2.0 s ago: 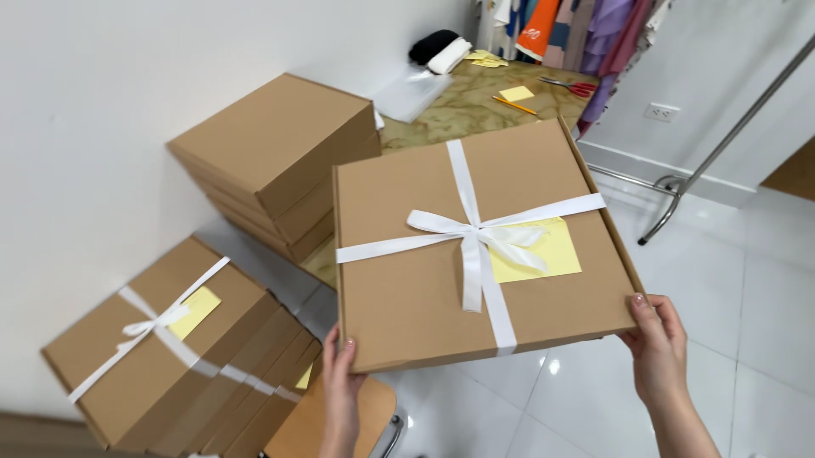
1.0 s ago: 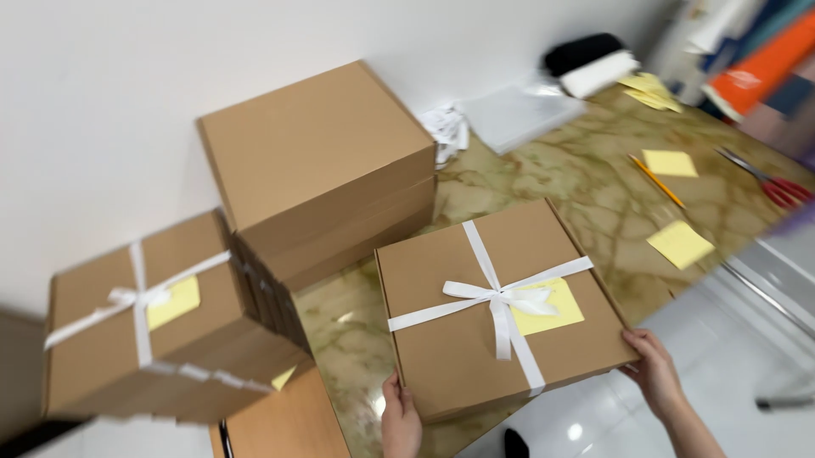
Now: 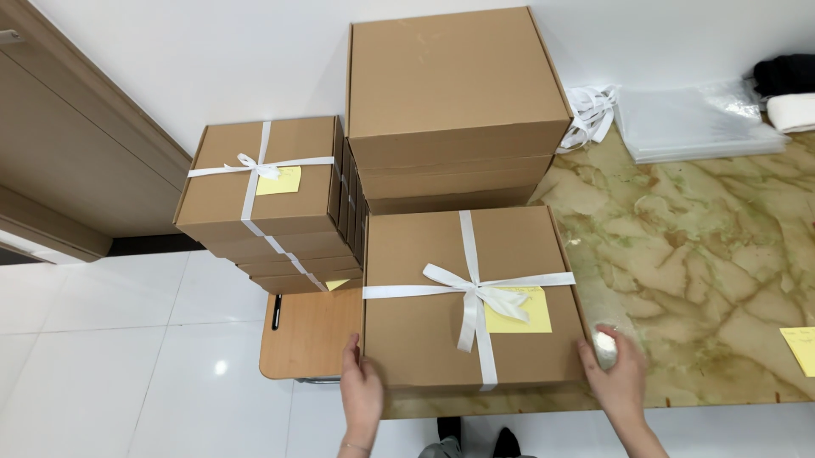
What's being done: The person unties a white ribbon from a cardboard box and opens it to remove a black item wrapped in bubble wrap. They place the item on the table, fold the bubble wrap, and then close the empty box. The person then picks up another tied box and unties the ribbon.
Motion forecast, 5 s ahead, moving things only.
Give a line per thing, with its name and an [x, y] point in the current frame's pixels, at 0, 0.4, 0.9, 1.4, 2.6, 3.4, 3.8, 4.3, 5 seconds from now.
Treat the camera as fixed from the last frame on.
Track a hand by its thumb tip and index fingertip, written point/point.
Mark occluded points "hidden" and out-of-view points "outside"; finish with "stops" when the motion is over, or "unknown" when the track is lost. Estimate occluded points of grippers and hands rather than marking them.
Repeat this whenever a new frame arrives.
left hand: [363, 358]/[358, 333] [480, 314]/[462, 313] [452, 308]/[453, 323] [417, 322]/[413, 339] [472, 291]/[469, 292] [448, 284]/[444, 282] [461, 295]/[456, 294] [455, 287]/[454, 286] [458, 295]/[457, 292]
right hand: [583, 339]/[590, 333] [506, 312]/[512, 303] [519, 305]/[526, 300] [484, 301]/[480, 283] [489, 272]/[486, 259] stops

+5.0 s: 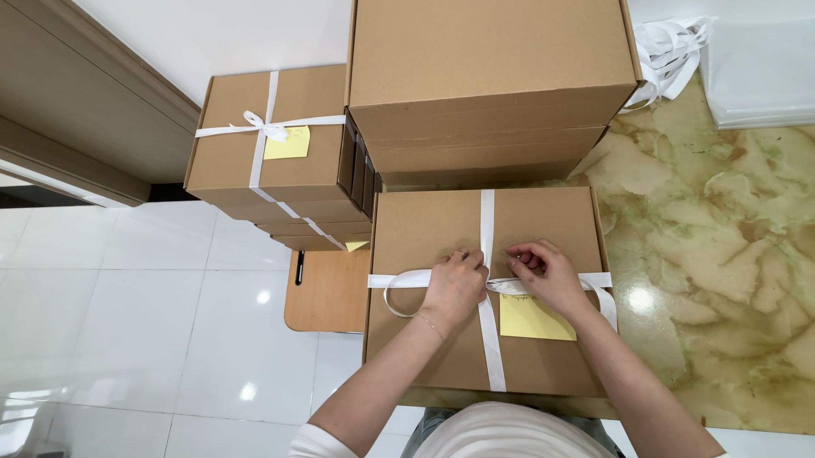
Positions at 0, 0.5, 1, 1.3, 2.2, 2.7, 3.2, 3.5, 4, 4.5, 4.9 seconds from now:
white ribbon: [488, 285] [484, 286] [485, 285] [485, 285] [471, 286] [471, 287] [473, 289] [472, 289] [471, 286] [476, 288] [467, 288]
left hand: [478, 283]/[478, 279] [449, 284]/[448, 282] [482, 284]/[475, 283] [484, 284]/[475, 285] [456, 280]/[452, 278] [466, 287]/[462, 286] [468, 289]/[461, 287] [468, 289]/[460, 285] [459, 286]/[454, 282] [470, 288]/[465, 286] [461, 292]/[455, 289]
right hand: [511, 266]/[509, 253] [515, 266]/[513, 252] [511, 265]/[510, 252] [512, 265]/[511, 252] [517, 265]/[515, 251] [478, 289]/[479, 285] [478, 290]/[481, 288] [477, 290]/[480, 286] [492, 288]/[491, 273] [488, 281]/[486, 265] [492, 277]/[489, 260]

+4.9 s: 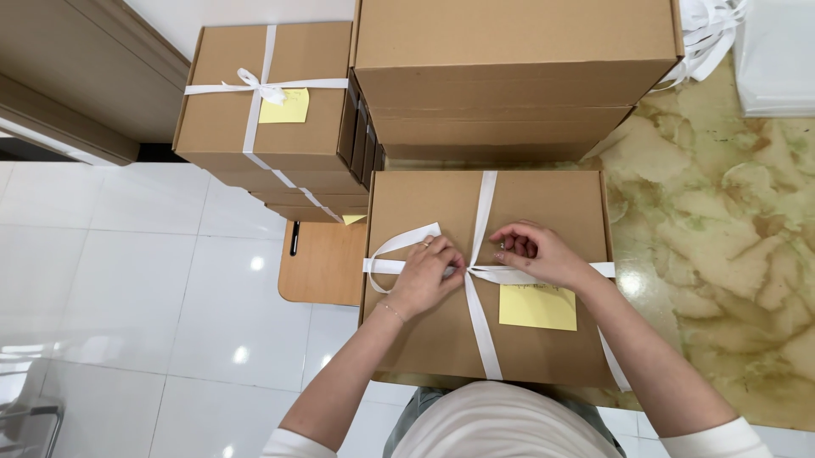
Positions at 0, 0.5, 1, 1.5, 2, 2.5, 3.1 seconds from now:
white ribbon: [470, 270] [469, 268] [495, 266] [476, 265] [470, 258] [464, 264] [465, 254]
left hand: [463, 273]/[457, 270] [459, 266]/[456, 264] [506, 243]/[508, 238] [497, 218]/[494, 222] [461, 275]/[464, 254] [412, 175]/[414, 161] [424, 262]/[417, 261]
right hand: [497, 259]/[495, 242] [496, 261]/[495, 242] [494, 260]/[497, 246] [483, 261]/[482, 251] [475, 260]/[477, 257] [542, 214]/[535, 224] [498, 258]/[509, 264]

